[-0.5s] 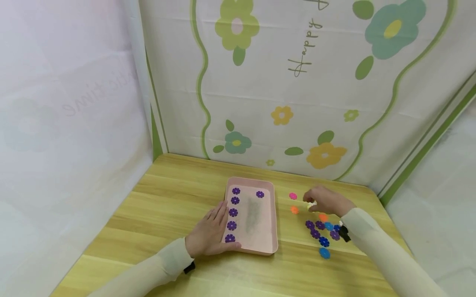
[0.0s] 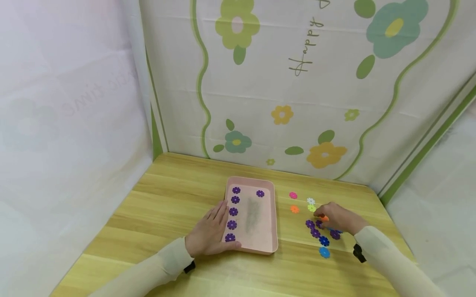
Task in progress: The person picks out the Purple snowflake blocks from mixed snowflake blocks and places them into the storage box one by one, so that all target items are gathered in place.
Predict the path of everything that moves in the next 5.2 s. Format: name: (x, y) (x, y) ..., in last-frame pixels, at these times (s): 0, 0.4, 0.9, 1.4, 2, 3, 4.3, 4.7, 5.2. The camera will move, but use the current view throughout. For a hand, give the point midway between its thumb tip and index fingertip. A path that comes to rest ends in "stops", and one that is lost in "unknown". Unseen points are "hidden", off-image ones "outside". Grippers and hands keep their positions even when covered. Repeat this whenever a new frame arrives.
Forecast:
purple snowflake block: (320, 224) (320, 224) (320, 223) (321, 225) (287, 208) (260, 202) stops
right hand: (318, 226) (318, 228) (319, 229) (323, 224) (289, 206) (260, 200) (314, 223) (335, 236) (340, 243)

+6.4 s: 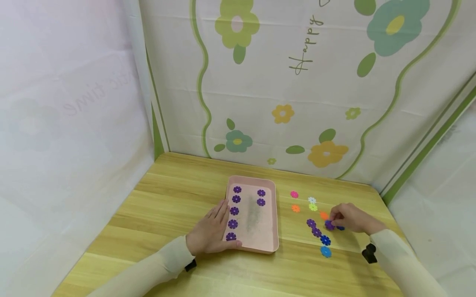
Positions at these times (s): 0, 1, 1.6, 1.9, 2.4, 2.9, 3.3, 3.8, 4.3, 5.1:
purple snowflake block: (330, 224) (273, 203) (262, 210) stops
purple snowflake block: (316, 232) (316, 232) (316, 232) (316, 232) (316, 232) (316, 232) (316, 232) (316, 232) (316, 232) (281, 219)
right hand: (334, 227) (275, 204) (262, 209) (262, 210) (262, 209) (292, 213) (316, 228) (317, 237) (316, 236) (285, 219)

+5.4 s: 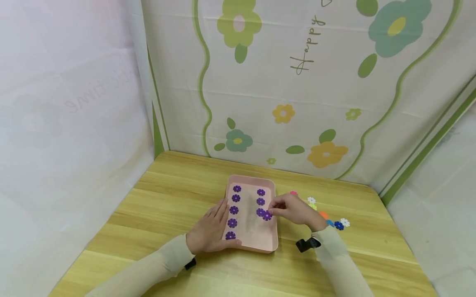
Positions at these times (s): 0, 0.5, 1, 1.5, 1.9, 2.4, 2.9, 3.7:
purple snowflake block: (267, 215) (259, 221) (261, 224) stops
purple snowflake block: (310, 223) (310, 223) (310, 223) (310, 223) (310, 223) (310, 222) (312, 222) (289, 222)
right hand: (269, 215) (259, 219) (260, 219) (286, 215) (305, 216) (311, 224) (311, 227) (293, 224)

